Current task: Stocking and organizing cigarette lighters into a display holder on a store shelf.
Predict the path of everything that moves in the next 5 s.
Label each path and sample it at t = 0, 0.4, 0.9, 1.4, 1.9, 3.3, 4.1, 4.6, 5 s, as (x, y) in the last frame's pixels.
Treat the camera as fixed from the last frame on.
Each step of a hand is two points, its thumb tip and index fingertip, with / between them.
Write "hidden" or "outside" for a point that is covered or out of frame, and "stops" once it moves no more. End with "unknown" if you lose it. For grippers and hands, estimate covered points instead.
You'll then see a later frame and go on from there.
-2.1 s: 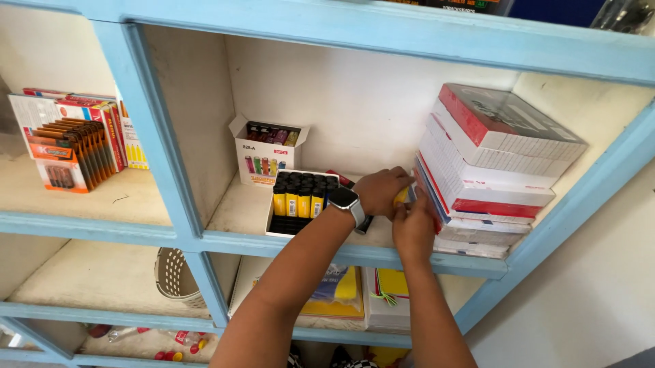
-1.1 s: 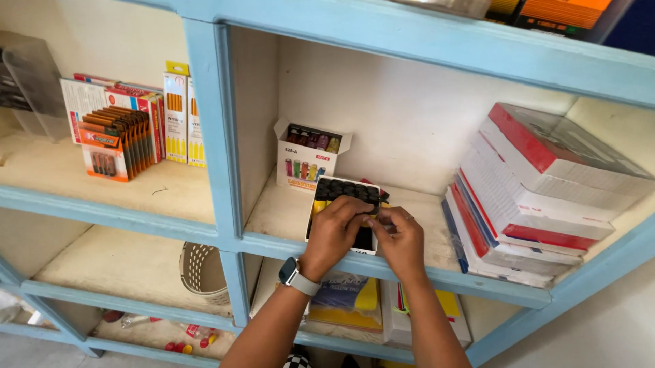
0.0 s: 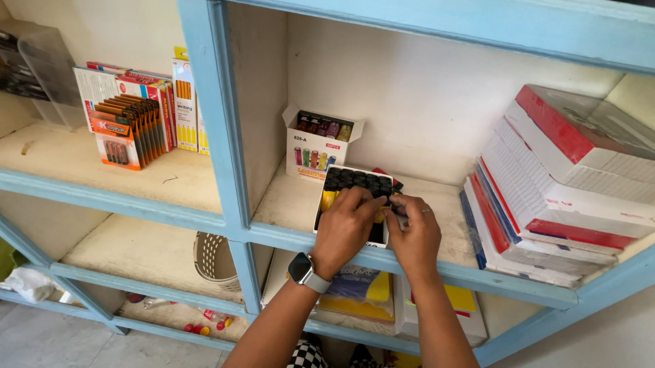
red lighter: (387, 177) (387, 177) (387, 177) (387, 177) hidden hidden (347, 202) (335, 201) (332, 202)
left hand: (377, 213)/(384, 197) (382, 212)/(385, 193) (382, 213)/(384, 193) (381, 215)/(385, 198) (426, 174)/(430, 170) (470, 189)/(448, 179) (340, 198)/(339, 187) (327, 200)/(326, 191) (324, 202)/(323, 193)
right hand: (386, 211)/(394, 198) (387, 213)/(391, 196) (386, 212)/(391, 196) (437, 198)/(446, 187) (433, 202)/(435, 188) (452, 197)/(472, 180) (349, 202)/(359, 178) (337, 200)/(344, 182) (336, 203)/(344, 188)

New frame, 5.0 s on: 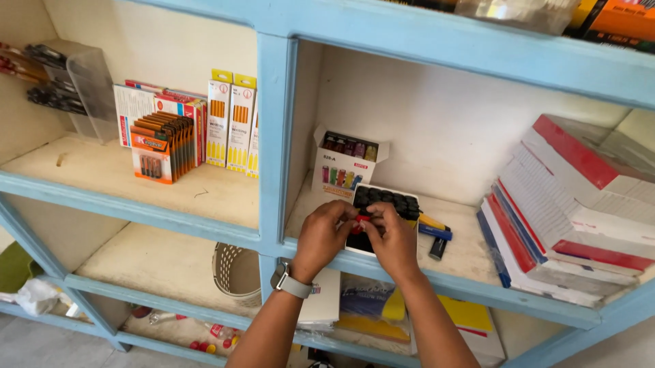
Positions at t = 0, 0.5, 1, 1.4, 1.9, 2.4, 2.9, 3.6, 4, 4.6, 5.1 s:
black lighter: (438, 247) (438, 247) (438, 247) (438, 247) (438, 247) hidden hidden (445, 228) (389, 216) (376, 220) (373, 216)
left hand: (353, 223)/(352, 214) (354, 222)/(351, 206) (355, 221)/(354, 204) (358, 221)/(356, 204) (355, 218)/(352, 203) (450, 246)/(449, 242) (444, 251)/(440, 246) (443, 237)/(441, 224) (381, 224)/(387, 205) (367, 225)/(374, 206) (368, 224)/(371, 202)
right hand: (363, 223)/(371, 208) (363, 221)/(362, 206) (365, 219)/(362, 204) (366, 221)/(363, 204) (455, 219)/(456, 205) (470, 226)/(471, 219) (464, 238)/(457, 222) (438, 233)/(445, 215) (393, 220)/(393, 205) (381, 227)/(382, 213) (382, 224)/(380, 205)

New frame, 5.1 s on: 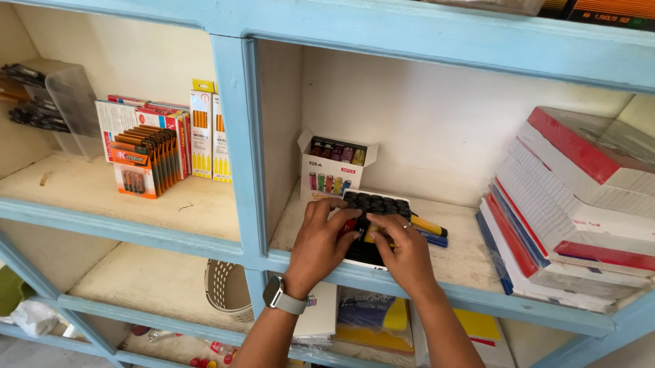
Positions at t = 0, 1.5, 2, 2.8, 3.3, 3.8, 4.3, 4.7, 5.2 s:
blue lighter: (434, 239) (434, 239) (434, 239) (457, 245) (454, 242) (391, 228) (375, 235) stops
left hand: (355, 236)/(357, 212) (353, 232)/(355, 208) (436, 237)/(442, 231) (438, 249)/(431, 245) (446, 242)/(454, 223) (381, 230)/(382, 220) (374, 230)/(375, 221) (373, 229)/(375, 219) (371, 230)/(373, 215)
right hand: (371, 234)/(367, 214) (462, 232)/(463, 217) (459, 236)/(461, 225) (446, 247)/(448, 236) (442, 248)/(446, 237) (384, 234)/(388, 205) (381, 234)/(385, 218) (385, 229)/(386, 218) (384, 228)/(382, 214)

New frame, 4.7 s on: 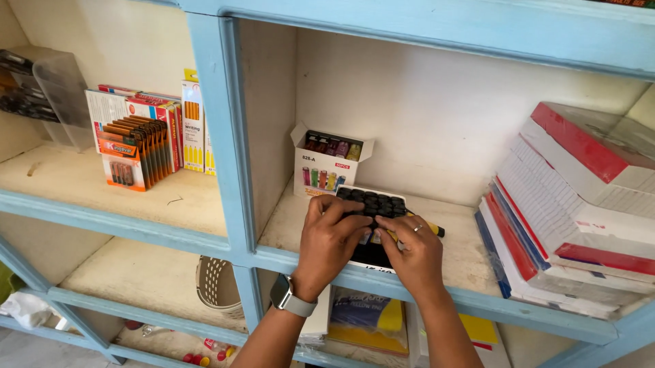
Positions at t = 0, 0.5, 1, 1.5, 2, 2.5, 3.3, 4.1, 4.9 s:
lighter display tray: (367, 227) (367, 227) (367, 227) (367, 227) (367, 227) (367, 227) (367, 227) (332, 217) (328, 223)
green lighter: hidden hidden hidden hidden hidden hidden hidden (397, 215) (370, 207)
left hand: (366, 230)/(368, 219) (364, 230)/(366, 215) (362, 228)/(363, 216) (363, 232)/(357, 198) (357, 228)/(351, 200) (413, 238)/(422, 230) (424, 219)/(419, 217) (368, 218)/(371, 196) (413, 194)/(391, 190)
right hand: (378, 230)/(379, 218) (378, 229)/(376, 214) (377, 228)/(374, 215) (385, 229)/(389, 208) (438, 214)/(442, 197) (451, 237)/(451, 219) (443, 238)/(445, 232) (447, 240)/(450, 233) (435, 241)/(440, 214)

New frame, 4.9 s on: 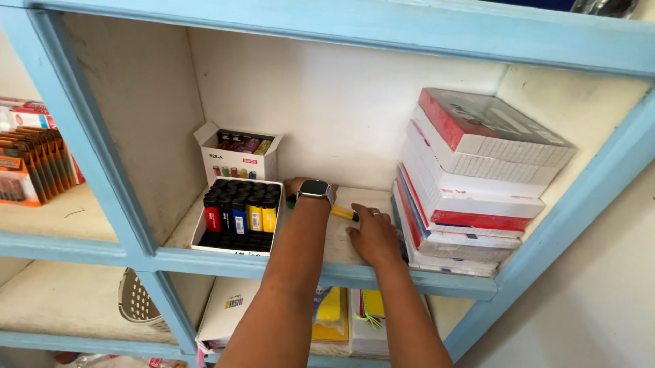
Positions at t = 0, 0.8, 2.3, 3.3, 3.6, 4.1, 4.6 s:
open white lighter box: (241, 156) (241, 156) (325, 183) (336, 188) stops
yellow lighter: (344, 213) (345, 245) stops
green lighter: (291, 203) (332, 251) hidden (286, 257) stops
black lighter: hidden (343, 212) hidden (332, 244) (296, 235) (216, 223) (244, 231)
left hand: (335, 187)/(316, 185) (347, 233)/(329, 234) (367, 200)/(371, 188) (310, 257)/(318, 243) (263, 245)/(266, 228) (214, 228)/(197, 203) (223, 232)/(220, 202)
right hand: (350, 230)/(355, 204) (363, 234)/(354, 217) (366, 231)/(368, 219) (344, 243)/(338, 232) (295, 242)/(305, 213) (270, 232)/(271, 224) (253, 238)/(251, 228)

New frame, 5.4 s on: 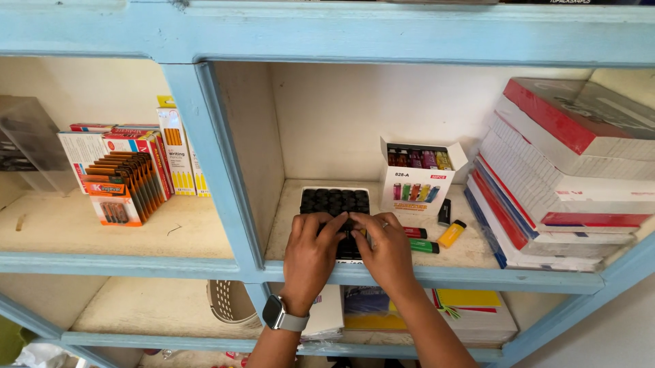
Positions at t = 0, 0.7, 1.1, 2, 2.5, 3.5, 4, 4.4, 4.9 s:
yellow lighter: (451, 233) (451, 233) (451, 233) (451, 233) (426, 229) (376, 221) (365, 228) (365, 231) (365, 225)
left hand: (341, 235)/(345, 213) (345, 235)/(345, 209) (345, 236)/(346, 210) (429, 240)/(440, 235) (452, 231)/(448, 229) (374, 228)/(379, 206) (361, 232)/(363, 215) stops
right hand: (355, 233)/(355, 216) (358, 227)/(354, 212) (358, 227)/(355, 213) (470, 224)/(472, 205) (477, 227)/(477, 203) (380, 227)/(384, 205) (372, 231)/(373, 221) (371, 231)/(372, 220) (373, 229)/(368, 212)

